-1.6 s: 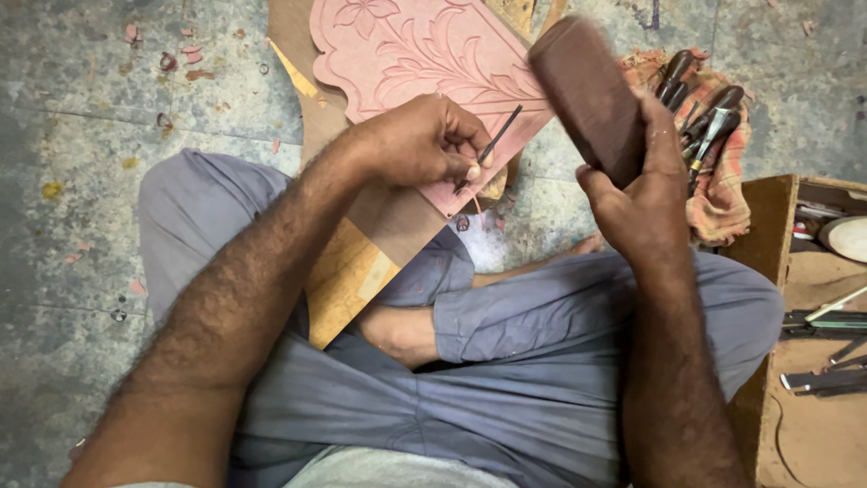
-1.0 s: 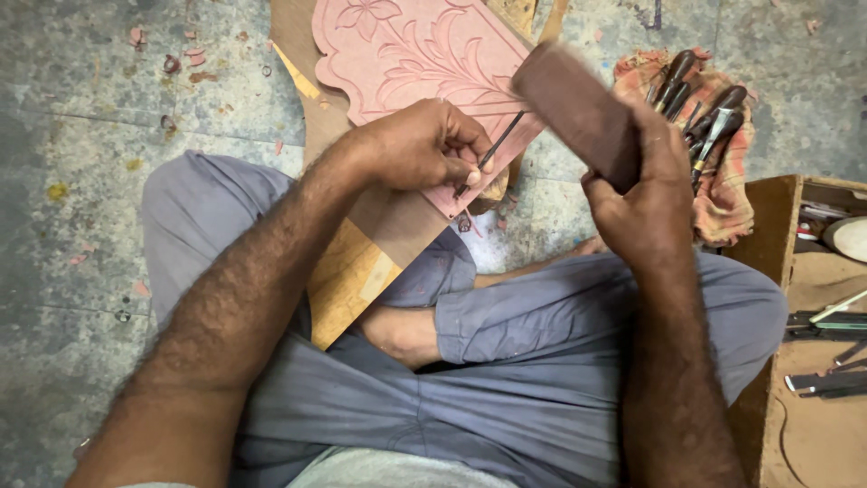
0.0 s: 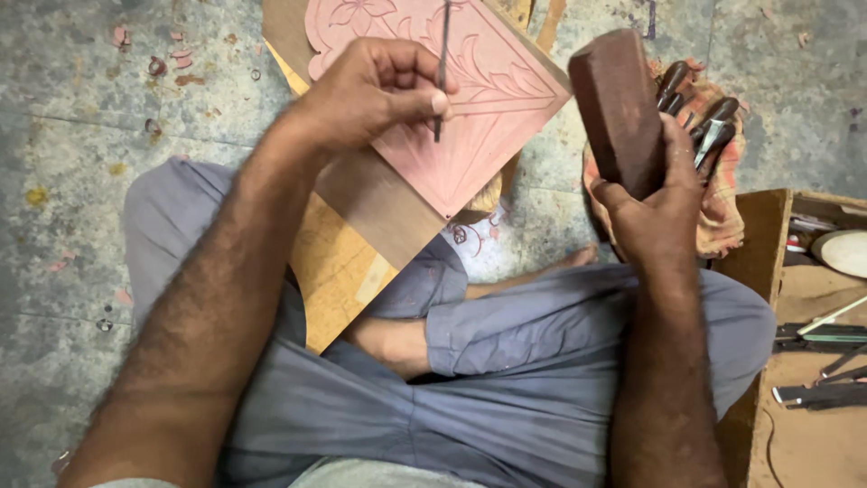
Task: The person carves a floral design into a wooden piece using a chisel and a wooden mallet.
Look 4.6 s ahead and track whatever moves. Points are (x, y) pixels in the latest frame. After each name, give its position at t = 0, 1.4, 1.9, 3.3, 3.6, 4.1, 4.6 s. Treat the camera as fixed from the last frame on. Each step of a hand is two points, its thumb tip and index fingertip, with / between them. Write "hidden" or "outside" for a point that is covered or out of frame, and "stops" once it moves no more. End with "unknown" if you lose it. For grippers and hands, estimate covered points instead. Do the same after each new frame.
thin metal chisel: (442, 70) (309, 16) outside (531, 33) (555, 34) (515, 125) (480, 204)
dark wooden mallet: (622, 119) (597, 23) (640, 24) (745, 40) (739, 42) (681, 152) (442, 352)
pink carved panel on backing board: (427, 84) (433, 60) (461, 48) (455, 71) stops
left hand: (441, 100)/(448, 92) (313, 17)/(317, 48) outside/(330, 14) (539, 44)/(538, 42) (555, 60)/(575, 31) (498, 152)/(501, 137) (466, 211)/(494, 202)
right hand: (596, 182)/(651, 111) (581, 94)/(609, 42) (612, 100)/(644, 54) (689, 127)/(765, 49) (691, 126)/(759, 51) (630, 231)/(711, 176) (467, 396)/(503, 321)

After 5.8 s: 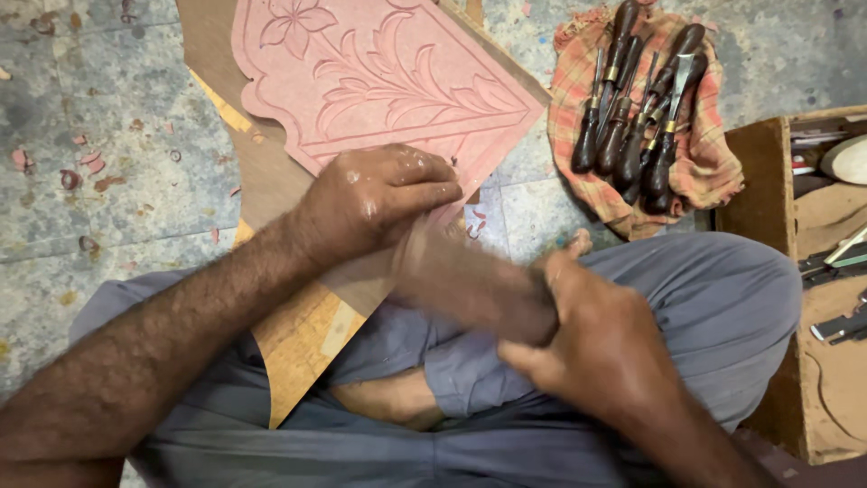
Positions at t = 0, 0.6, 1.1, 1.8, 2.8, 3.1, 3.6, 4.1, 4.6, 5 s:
thin metal chisel: (439, 201) (436, 198) (437, 194) (438, 186) (271, 35) hidden hidden hidden (417, 81) (423, 83)
dark wooden mallet: (481, 289) (484, 291) (487, 300) (497, 284) (635, 125) (712, 31) (690, 61) outside outside outside
left hand: (437, 203)/(452, 191) (438, 201)/(453, 190) (439, 195)/(453, 186) (441, 197)/(453, 184) (298, 37)/(297, 14) (439, 215)/(467, 232) (504, 416)/(523, 401) (408, 195)/(448, 171) (412, 120)/(431, 80) (406, 119)/(437, 95)
right hand: (505, 355)/(535, 284) (511, 345)/(551, 279) (524, 340)/(547, 272) (535, 322)/(553, 253) (579, 195)/(630, 143) (625, 105)/(650, 87) (623, 123)/(639, 111) outside (578, 63)/outside (561, 66)/outside

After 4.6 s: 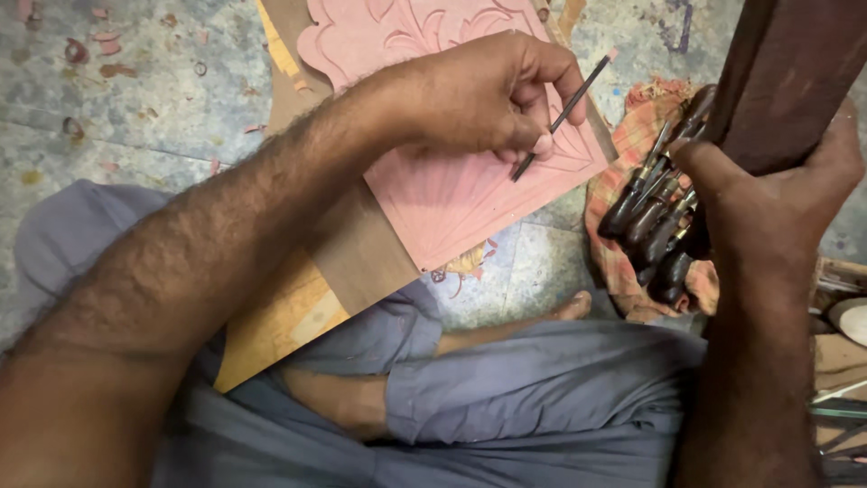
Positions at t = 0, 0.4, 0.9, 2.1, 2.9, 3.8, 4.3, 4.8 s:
thin metal chisel: (561, 118) (563, 121) (560, 132) (562, 133) (544, 145) (467, 103) (512, 97) (519, 112)
dark wooden mallet: (786, 84) (771, 91) (706, 98) (750, 95) (723, 93) (650, 121) (650, 65) (694, 68)
left hand: (544, 147)/(572, 121) (535, 145)/(571, 134) (534, 157)/(555, 150) (530, 160)/(548, 155) (520, 172)/(518, 167) (472, 140)/(469, 129) (509, 130)/(514, 115) (510, 140)/(516, 123)
right hand: (688, 148)/(757, 98) (682, 145)/(761, 81) (658, 162)/(728, 78) (662, 153)/(723, 73) (664, 155)/(715, 88) (622, 181)/(665, 121) (634, 126)/(684, 47) (652, 145)/(721, 55)

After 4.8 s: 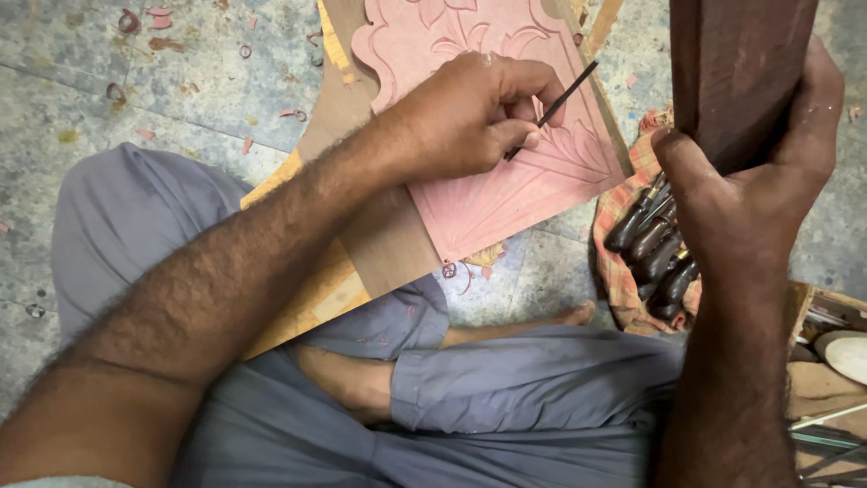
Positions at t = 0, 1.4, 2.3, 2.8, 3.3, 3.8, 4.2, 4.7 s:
thin metal chisel: (551, 110) (548, 117) (545, 132) (541, 142) (535, 149) (532, 158) stops
dark wooden mallet: (738, 79) (674, 85) (659, 102) (655, 114) (650, 117) (645, 126) (660, 123) (634, 130)
left hand: (538, 138)/(547, 121) (515, 136)/(513, 139) (512, 159)/(510, 162) (511, 169)/(510, 168) (506, 174)/(502, 171) (500, 180)/(493, 181) (499, 179)/(494, 183) (495, 187)/(490, 187)
right hand: (683, 155)/(769, 67) (663, 150)/(731, 66) (659, 160)/(721, 85) (666, 176)/(711, 85) (656, 179)/(704, 91) (640, 184)/(692, 108) (630, 187)/(687, 109) (634, 190)/(674, 120)

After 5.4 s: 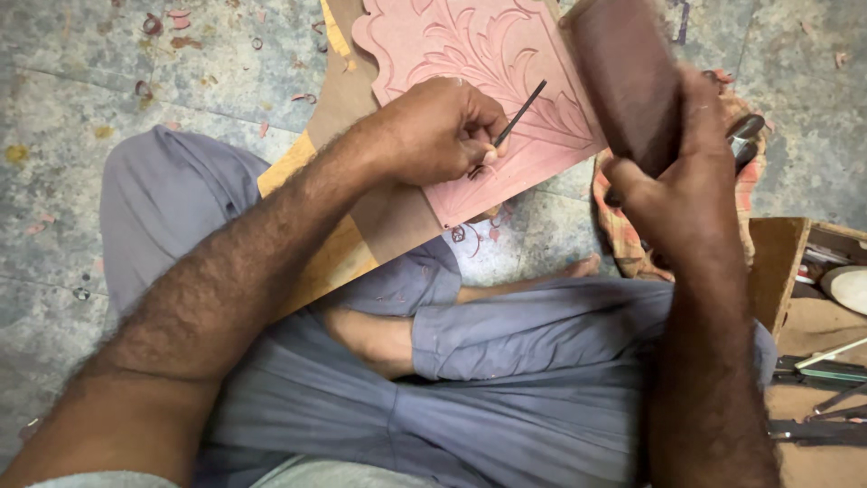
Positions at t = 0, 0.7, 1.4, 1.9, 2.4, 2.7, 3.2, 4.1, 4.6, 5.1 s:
thin metal chisel: (508, 129) (502, 137) (499, 147) (500, 151) (499, 156) (496, 161) (493, 163) (491, 174) (440, 138) (492, 141)
dark wooden mallet: (626, 88) (610, 95) (616, 95) (595, 112) (587, 119) (599, 117) (598, 113) (585, 126) (616, 126) (636, 124)
left hand: (476, 149)/(470, 160) (474, 162)/(465, 171) (472, 172)/(462, 176) (470, 174)/(474, 180) (469, 178)/(471, 184) (466, 177)/(471, 188) (465, 186)/(468, 193) (463, 188)/(460, 200) (432, 161)/(436, 176) (468, 238)/(455, 235)
right hand: (613, 161)/(666, 78) (594, 167)/(654, 70) (596, 163)/(657, 79) (603, 180)/(630, 97) (603, 182)/(630, 103) (590, 179)/(634, 92) (580, 180)/(633, 92) (585, 189)/(626, 107) (604, 189)/(646, 111) (613, 192)/(658, 115)

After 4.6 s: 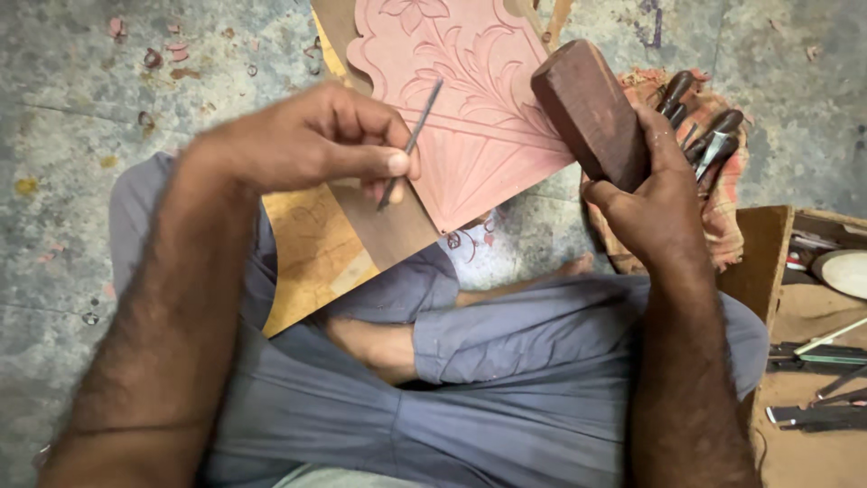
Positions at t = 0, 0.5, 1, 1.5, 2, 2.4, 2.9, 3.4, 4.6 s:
thin metal chisel: (410, 144) (465, 142) (510, 142) (505, 160) (500, 166) (451, 161) (305, 60) (320, 68) (516, 49)
dark wooden mallet: (595, 119) (615, 117) (627, 107) (592, 114) (589, 122) (610, 119) (650, 67) (619, 60) outside
pink carved panel on backing board: (459, 99) (459, 99) (459, 99) (459, 99) (459, 99) (459, 99) (459, 99) (459, 73) (471, 46)
left hand: (403, 167)/(410, 181) (447, 241)/(436, 239) (490, 172)/(501, 163) (475, 184)/(486, 179) (478, 194)/(485, 189) (440, 184)/(453, 185) (306, 60)/(310, 82) (325, 76)/(336, 93) (504, 84)/(517, 67)
right hand: (586, 184)/(624, 103) (595, 186)/(636, 106) (598, 171)/(659, 102) (591, 172)/(641, 101) (585, 174)/(637, 108) (588, 181)/(638, 109) (617, 132)/(676, 64) (594, 127)/(639, 64) (644, 61)/outside

